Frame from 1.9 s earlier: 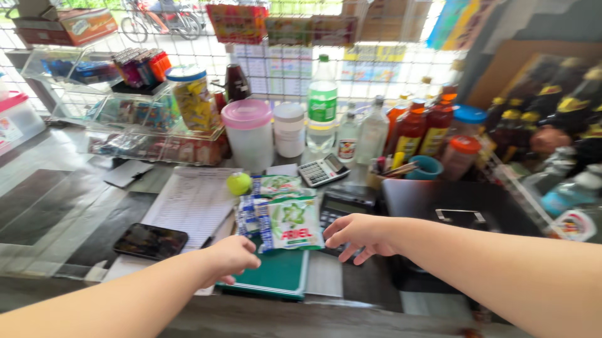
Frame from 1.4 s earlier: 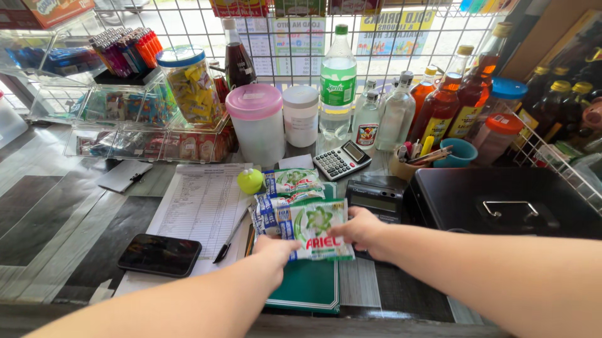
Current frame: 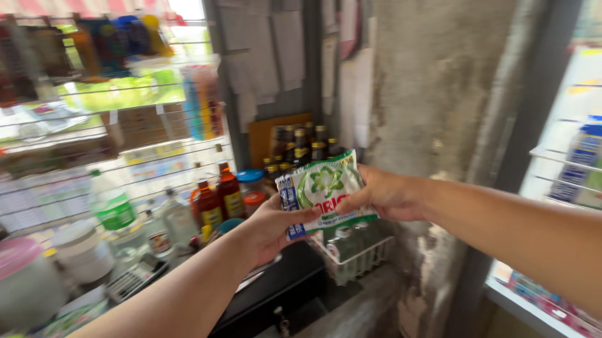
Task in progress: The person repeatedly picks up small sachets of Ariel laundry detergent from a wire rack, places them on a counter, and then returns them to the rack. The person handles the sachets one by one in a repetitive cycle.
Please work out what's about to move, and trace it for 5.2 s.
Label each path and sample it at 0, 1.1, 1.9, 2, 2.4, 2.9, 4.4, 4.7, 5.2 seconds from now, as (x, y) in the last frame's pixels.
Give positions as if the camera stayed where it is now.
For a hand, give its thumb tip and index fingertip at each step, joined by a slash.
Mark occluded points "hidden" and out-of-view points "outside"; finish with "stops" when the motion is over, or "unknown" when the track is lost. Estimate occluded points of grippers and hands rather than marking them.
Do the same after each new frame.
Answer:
green and white Ariel sachet: (326, 195) (549, 119) outside outside outside outside outside outside outside
left hand: (317, 210)/(312, 195) (498, 142)/(494, 127) (600, 171)/(596, 144) (593, 172)/(587, 137) outside outside outside outside outside
right hand: (339, 209)/(325, 180) (582, 145)/(555, 126) outside outside outside outside outside outside outside

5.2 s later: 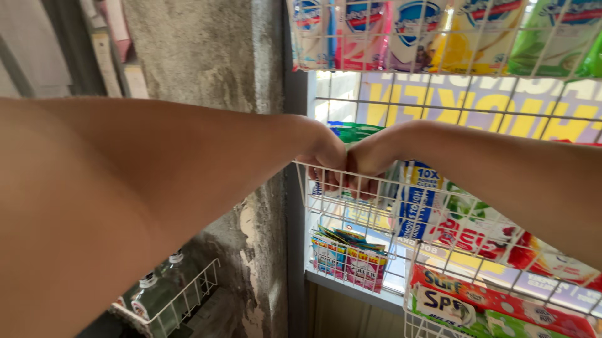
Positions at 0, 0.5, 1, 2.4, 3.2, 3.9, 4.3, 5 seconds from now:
green and white Ariel sachet: (357, 178) hidden hidden hidden hidden (366, 167) stops
green and white Ariel sachet: hidden hidden hidden hidden outside (263, 231) (265, 226) (383, 90)
left hand: (343, 184)/(337, 187) (94, 265)/(118, 255) unknown
right hand: (346, 190)/(348, 193) (140, 215)/(151, 216) outside outside outside/(35, 314) (299, 238)/(288, 210) (302, 234)/(290, 211) (409, 115)/(404, 92)

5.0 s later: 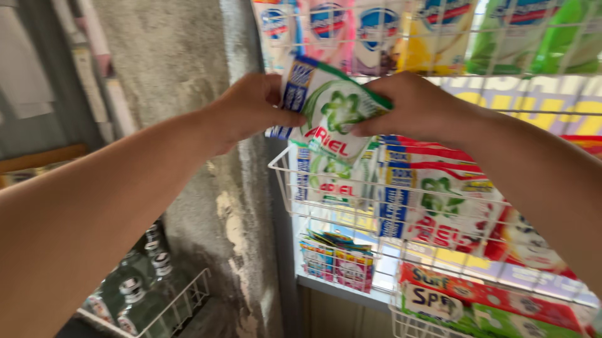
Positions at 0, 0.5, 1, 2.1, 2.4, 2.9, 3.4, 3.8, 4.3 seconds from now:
green and white Ariel sachet: (331, 111) (335, 166) (333, 180) (343, 176) (343, 179) (340, 178) (339, 188) (337, 189) (330, 192)
left hand: (301, 125)/(302, 108) (305, 163)/(305, 144) (300, 160)/(298, 147) (345, 203)/(343, 212) (347, 206)/(343, 213) (329, 192)/(319, 201) (324, 197)/(317, 205) (326, 195)/(316, 202) (322, 193)/(313, 200)
right hand: (355, 132)/(353, 111) (363, 173)/(347, 149) (355, 170)/(354, 155) (342, 147)/(339, 132) (347, 150)/(342, 140) (343, 158)/(343, 144) (337, 188)/(346, 189) (342, 182)/(341, 178) (334, 198)/(338, 198)

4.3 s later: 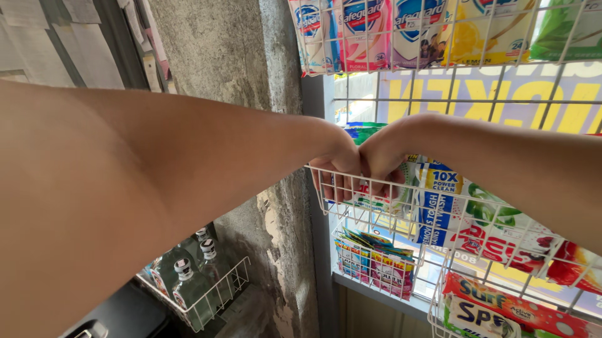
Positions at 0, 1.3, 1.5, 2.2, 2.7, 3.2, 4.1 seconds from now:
green and white Ariel sachet: (369, 188) (379, 175) stops
left hand: (361, 188)/(352, 195) (360, 167)/(351, 172) (297, 167)/(295, 168) outside outside outside outside
right hand: (374, 194)/(378, 195) (366, 175)/(378, 178) (317, 167)/(333, 165) outside outside outside outside

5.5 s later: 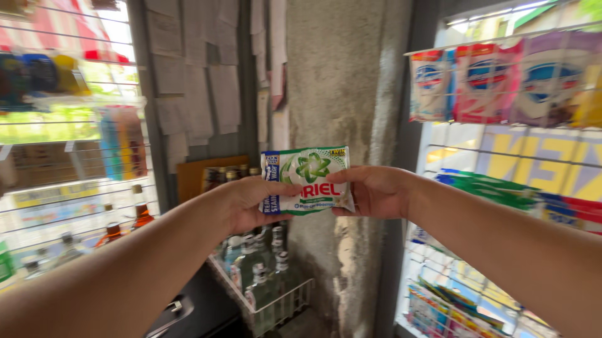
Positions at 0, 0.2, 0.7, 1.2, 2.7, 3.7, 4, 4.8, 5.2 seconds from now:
green and white Ariel sachet: (306, 180) (335, 174) (409, 170) (487, 170) hidden hidden hidden (452, 220) (452, 220)
green and white Ariel sachet: hidden hidden hidden hidden hidden outside outside (219, 182) (476, 143)
left hand: (300, 189)/(301, 185) (325, 180)/(324, 180) (394, 175)/(390, 172) (461, 175)/(462, 167) (108, 319)/(111, 303) outside outside (190, 194)/(205, 193) (427, 159)/(425, 149)
right hand: (330, 177)/(322, 179) (359, 167)/(349, 173) (432, 168)/(422, 173) (515, 183)/(510, 174) (148, 302)/(150, 296) outside outside (243, 201)/(243, 181) (508, 166)/(504, 153)

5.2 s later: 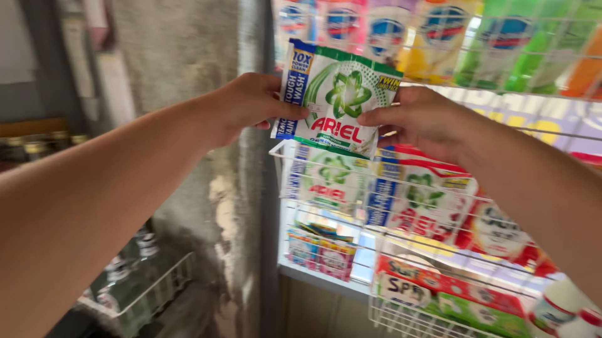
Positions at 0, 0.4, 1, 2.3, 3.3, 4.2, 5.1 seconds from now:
green and white Ariel sachet: (339, 100) (337, 175) (344, 181) hidden hidden hidden (346, 184)
green and white Ariel sachet: hidden hidden hidden hidden hidden outside (347, 129)
left hand: (300, 118)/(298, 107) (308, 163)/(308, 135) (344, 182)/(334, 202) (114, 198)/(129, 208) unknown
right hand: (361, 121)/(359, 109) (363, 165)/(362, 156) (337, 162)/(331, 156) (177, 159)/(182, 151) outside outside (386, 150)/(381, 135)

